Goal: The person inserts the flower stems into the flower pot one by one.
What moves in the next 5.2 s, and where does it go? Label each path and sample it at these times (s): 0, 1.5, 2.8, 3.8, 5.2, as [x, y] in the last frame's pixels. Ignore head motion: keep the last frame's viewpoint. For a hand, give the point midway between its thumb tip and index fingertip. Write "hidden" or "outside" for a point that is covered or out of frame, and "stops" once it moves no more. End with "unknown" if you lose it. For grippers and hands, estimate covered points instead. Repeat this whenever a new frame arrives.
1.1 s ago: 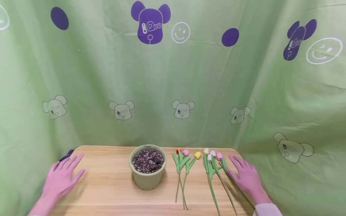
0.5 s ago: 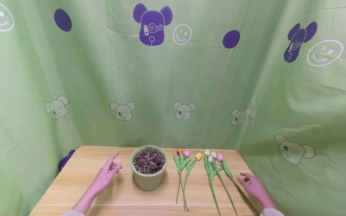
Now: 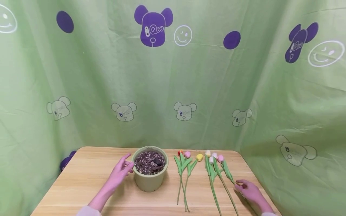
pink tulip: [232, 179] [230, 182] [222, 162] [194, 139] [168, 130]
right hand: [243, 182] [240, 187] [230, 167] [199, 147] [171, 137]

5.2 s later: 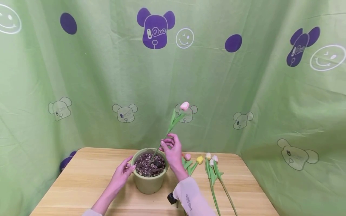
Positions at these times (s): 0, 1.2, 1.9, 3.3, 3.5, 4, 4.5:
pink tulip: [169, 131] [156, 134] [148, 137] [139, 138] [138, 139] [137, 137] [140, 136]
right hand: [172, 138] [160, 141] [153, 144] [147, 151] stops

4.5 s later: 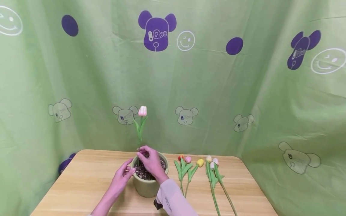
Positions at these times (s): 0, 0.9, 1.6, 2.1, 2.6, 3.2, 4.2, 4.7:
right hand: [146, 151] [145, 154] [145, 154] [147, 151] [160, 146] [204, 159] [239, 187] [235, 193]

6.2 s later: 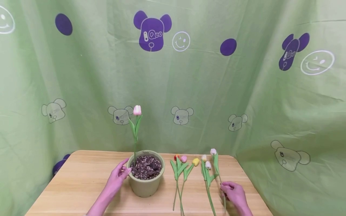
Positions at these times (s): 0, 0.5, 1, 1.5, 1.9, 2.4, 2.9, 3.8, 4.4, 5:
pale pink-white tulip: [218, 174] [215, 169] [213, 164] [209, 156] [203, 150] [193, 144] [181, 136] [161, 131] [154, 131] [150, 131]
right hand: [229, 184] [223, 180] [220, 176] [213, 169] [206, 164] [196, 158] [184, 150] [164, 144] [157, 143] [155, 143]

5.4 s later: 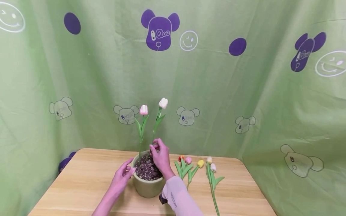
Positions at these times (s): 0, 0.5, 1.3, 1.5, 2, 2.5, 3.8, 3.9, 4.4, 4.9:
pale pink-white tulip: [154, 132] [151, 132] [147, 135] [145, 135] [143, 138] [142, 138] [145, 137] stops
right hand: [159, 144] [157, 145] [154, 148] [153, 149] [152, 152] [153, 153] [155, 149] [157, 148] [174, 146] [202, 156]

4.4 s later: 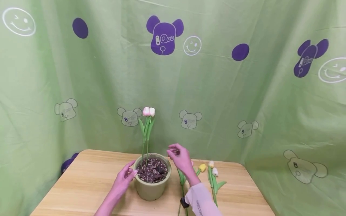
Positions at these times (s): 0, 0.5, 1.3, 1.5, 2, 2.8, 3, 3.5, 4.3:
white tulip: [216, 193] [216, 193] [216, 193] [216, 193] [215, 194] [215, 194] [217, 190] [218, 181] [204, 159]
right hand: [176, 149] [205, 159] [229, 191] [228, 196] [221, 200] [221, 198] [223, 194] [223, 186] [209, 166]

